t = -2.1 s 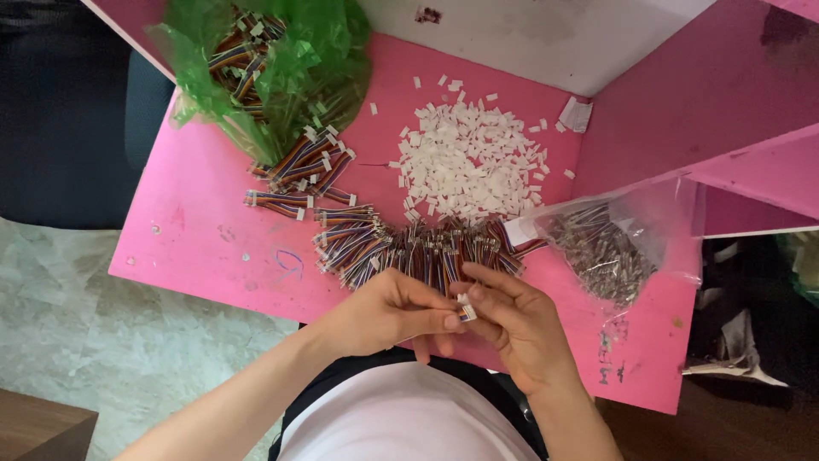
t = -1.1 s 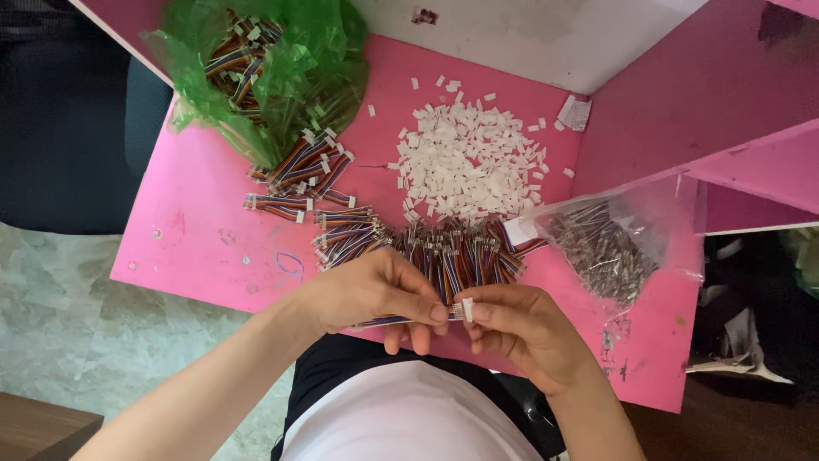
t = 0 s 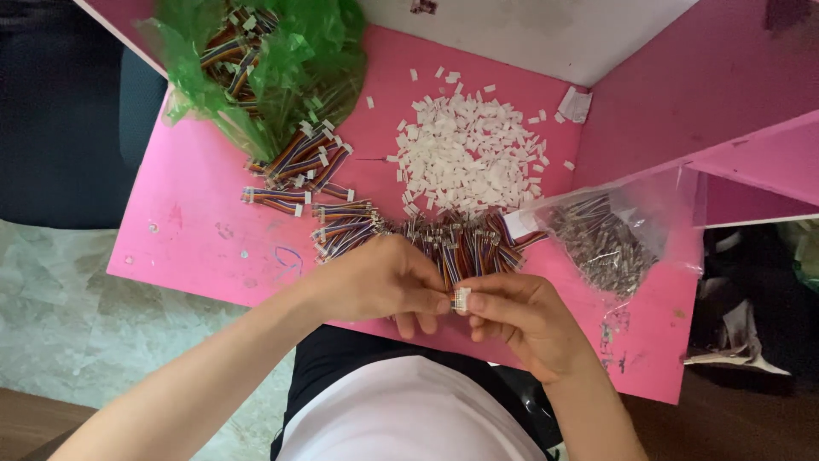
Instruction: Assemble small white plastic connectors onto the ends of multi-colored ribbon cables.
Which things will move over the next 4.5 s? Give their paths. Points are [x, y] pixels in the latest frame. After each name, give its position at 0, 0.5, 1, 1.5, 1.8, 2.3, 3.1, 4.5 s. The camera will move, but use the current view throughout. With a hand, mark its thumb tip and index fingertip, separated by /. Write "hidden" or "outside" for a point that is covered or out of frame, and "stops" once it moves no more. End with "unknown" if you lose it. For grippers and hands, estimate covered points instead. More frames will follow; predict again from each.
multi-colored ribbon cable: [412, 309] [423, 284] [419, 277] [415, 276] [420, 282] [419, 281] [423, 255] hidden
small white plastic connector: [462, 300] [460, 277] [452, 272] [449, 270] [452, 278] [448, 271] [456, 258] hidden
left hand: [446, 309]/[443, 317] [438, 288]/[436, 297] [431, 283]/[424, 284] [430, 280]/[424, 292] [425, 281]/[425, 293] [430, 274]/[419, 289] [431, 262]/[431, 258] [337, 219]/[338, 208]
right hand: [481, 300]/[464, 291] [464, 282]/[459, 275] [462, 282]/[454, 270] [459, 277]/[452, 266] [463, 282]/[454, 269] [453, 277]/[446, 267] [467, 265]/[459, 252] [433, 146]/[433, 135]

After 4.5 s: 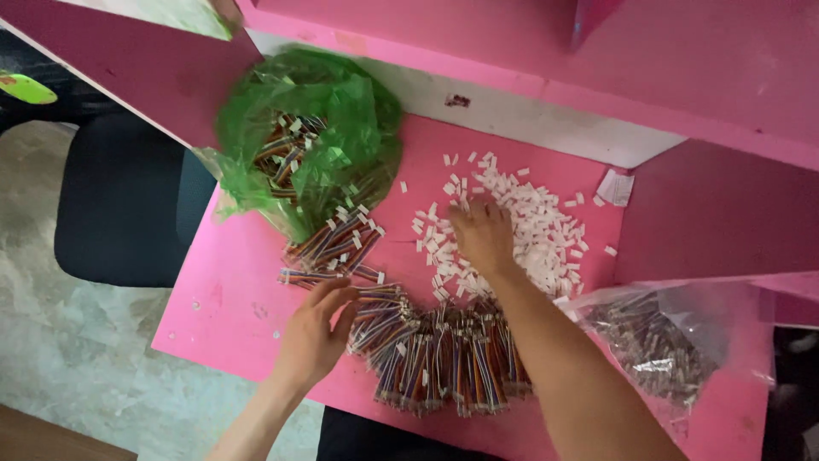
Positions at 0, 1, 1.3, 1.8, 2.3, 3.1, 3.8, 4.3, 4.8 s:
handful of white plastic connectors: hidden [509, 228] [516, 256] [479, 381] [504, 393] [513, 388] [490, 404] [508, 408] [511, 411]
multi-colored ribbon cable: hidden hidden [439, 330] [439, 325] [448, 412] [432, 384] [437, 418] [420, 419] [409, 409]
left hand: [353, 307]/[355, 294] [444, 349]/[460, 344] [431, 343]/[443, 340] [446, 342]/[459, 339] [471, 403]/[483, 406] [447, 368]/[463, 374] [457, 406]/[467, 417] [446, 412]/[454, 421] [445, 408]/[444, 421]
right hand: [452, 218]/[452, 208] [514, 199]/[502, 203] [519, 215]/[503, 211] [446, 365]/[440, 370] [473, 356]/[464, 368] [508, 353]/[481, 341] [472, 363]/[456, 365] [486, 378]/[469, 368] [486, 384]/[472, 373]

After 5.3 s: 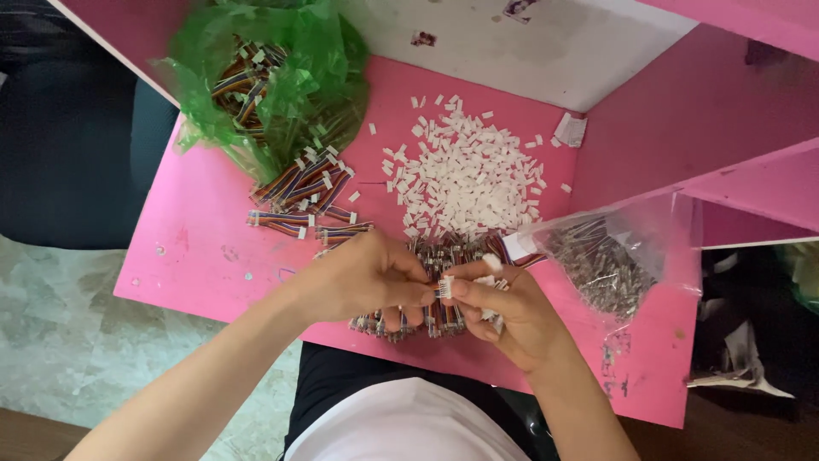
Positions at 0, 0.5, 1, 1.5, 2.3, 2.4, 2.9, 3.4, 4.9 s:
handful of white plastic connectors: [493, 305] [493, 279] [500, 282] [498, 287] [492, 280] [486, 278] [477, 283] [471, 279] [488, 339]
multi-colored ribbon cable: [399, 302] [416, 287] [421, 284] [421, 283] [421, 277] [418, 276] [413, 275] [409, 267] [280, 186]
small white plastic connector: [445, 287] [452, 275] [456, 271] [454, 276] [451, 275] [448, 272] [442, 275] [437, 266] [309, 178]
left hand: [429, 297]/[425, 309] [435, 277]/[432, 299] [432, 271]/[436, 289] [434, 276]/[437, 295] [425, 274]/[425, 272] [427, 275]/[428, 274] [424, 280]/[418, 285] [423, 271]/[416, 273] [454, 291]/[464, 296]
right hand: [463, 285]/[452, 278] [461, 280]/[455, 268] [470, 274]/[459, 263] [465, 280]/[456, 268] [458, 281]/[452, 270] [454, 277]/[449, 270] [446, 283]/[443, 272] [443, 274]/[438, 265] [453, 310]/[455, 327]

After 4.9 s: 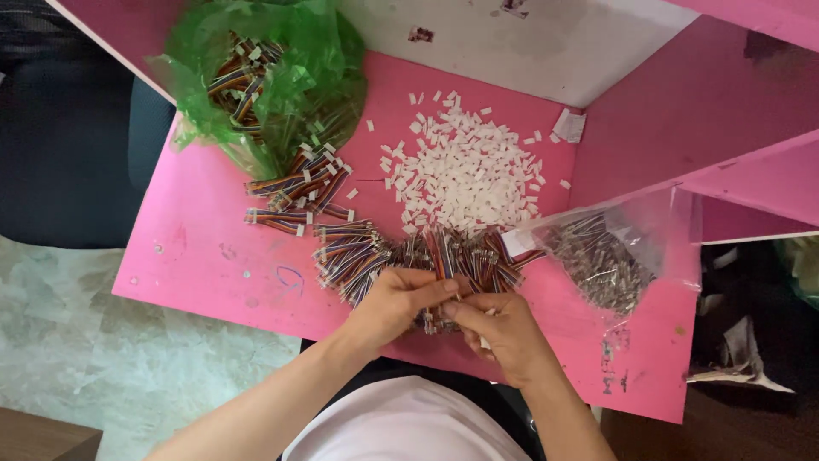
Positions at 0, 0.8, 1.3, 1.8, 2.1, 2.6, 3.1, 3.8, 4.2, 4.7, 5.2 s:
handful of white plastic connectors: [486, 337] [481, 339] [489, 338] [489, 318] [490, 304] [480, 318] [498, 332] [494, 331] [499, 325] [490, 317] [476, 310]
multi-colored ribbon cable: [443, 261] [436, 273] [428, 277] [422, 333] [417, 308] [419, 320] [407, 324] [405, 318] [408, 310] [419, 293] [411, 285]
small white plastic connector: hidden hidden hidden hidden [469, 276] [453, 290] [463, 308] [453, 308] [451, 302] [453, 294] [440, 286]
left hand: [451, 289]/[462, 294] [423, 289]/[441, 287] [420, 247]/[443, 248] [453, 305]/[466, 320] [436, 288]/[451, 296] [438, 306]/[451, 317] [431, 321]/[437, 332] [433, 314]/[434, 329] [432, 310]/[428, 319] [425, 299]/[420, 307] [416, 295]/[411, 295]
right hand: [451, 308]/[453, 325] [454, 302]/[443, 318] [461, 316]/[448, 319] [460, 278]/[447, 287] [487, 267]/[451, 260] [467, 295]/[451, 275] [477, 308]/[459, 305] [472, 308]/[455, 299] [468, 304]/[458, 294] [459, 302]/[453, 289] [445, 293]/[441, 284]

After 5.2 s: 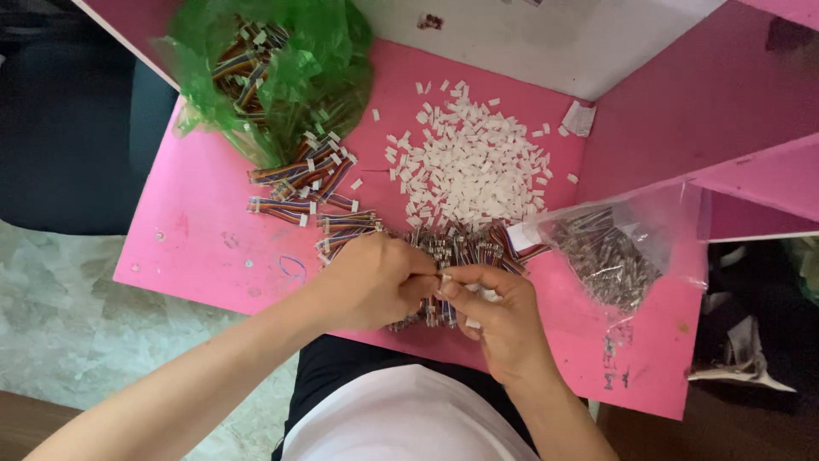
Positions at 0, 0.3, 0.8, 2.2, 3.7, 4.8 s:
handful of white plastic connectors: [481, 305] [482, 297] [525, 298] [499, 302] [508, 312] [495, 294]
multi-colored ribbon cable: [416, 278] [359, 223] hidden hidden hidden hidden
small white plastic connector: [445, 279] [391, 220] hidden hidden hidden hidden
multi-colored ribbon cable: hidden hidden hidden [427, 301] [406, 310] [418, 289]
small white plastic connector: hidden hidden hidden hidden [465, 297] [454, 280]
left hand: [421, 289]/[416, 288] [373, 240]/[383, 228] [449, 324]/[452, 313] [451, 275]/[464, 289] [444, 304]/[443, 320] [424, 298]/[430, 301]
right hand: [450, 287]/[446, 278] [461, 267]/[457, 258] [512, 255]/[495, 272] [496, 259]/[464, 253] [483, 299]/[467, 288] [456, 291]/[453, 278]

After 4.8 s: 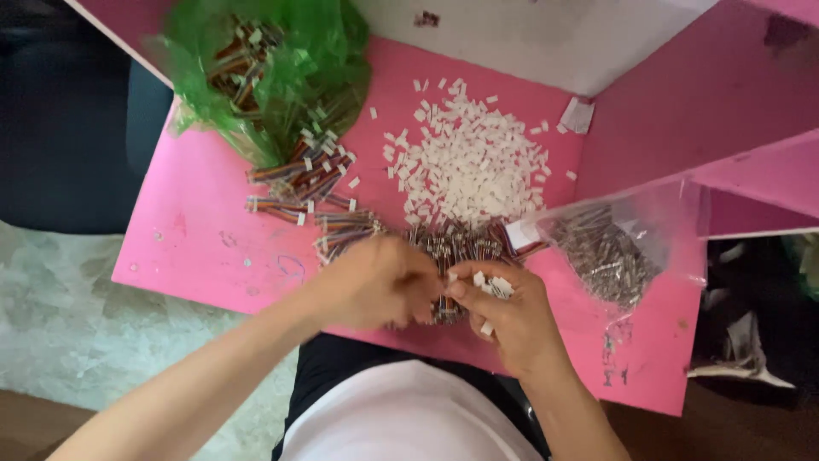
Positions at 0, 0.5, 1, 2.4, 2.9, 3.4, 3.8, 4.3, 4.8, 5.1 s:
handful of white plastic connectors: [494, 292] [481, 292] [530, 281] [545, 304] [512, 322] [522, 327] [518, 320] [503, 307] [490, 312] [495, 316]
multi-colored ribbon cable: [417, 287] [415, 277] hidden [311, 198] stops
small white plastic connector: [453, 278] [444, 277] hidden [311, 171] stops
multi-colored ribbon cable: hidden hidden hidden hidden [481, 246] [459, 277] [442, 309] [437, 289] [435, 306] [431, 312]
left hand: [423, 296]/[429, 299] [424, 283]/[417, 287] [367, 233]/[366, 210] [467, 269]/[481, 252] [459, 262]/[472, 244] [466, 251]/[485, 255] [466, 294]/[476, 302] [453, 277]/[461, 287] [451, 294]/[464, 305] [448, 308]/[457, 319]
right hand: [455, 289]/[453, 276] [445, 286]/[444, 275] [528, 243]/[511, 249] [536, 259]/[517, 267] [493, 278]/[483, 285] [485, 298]/[477, 281] [488, 268]/[476, 269] [504, 252]/[469, 258] [485, 278]/[463, 275] [470, 288]/[453, 289]

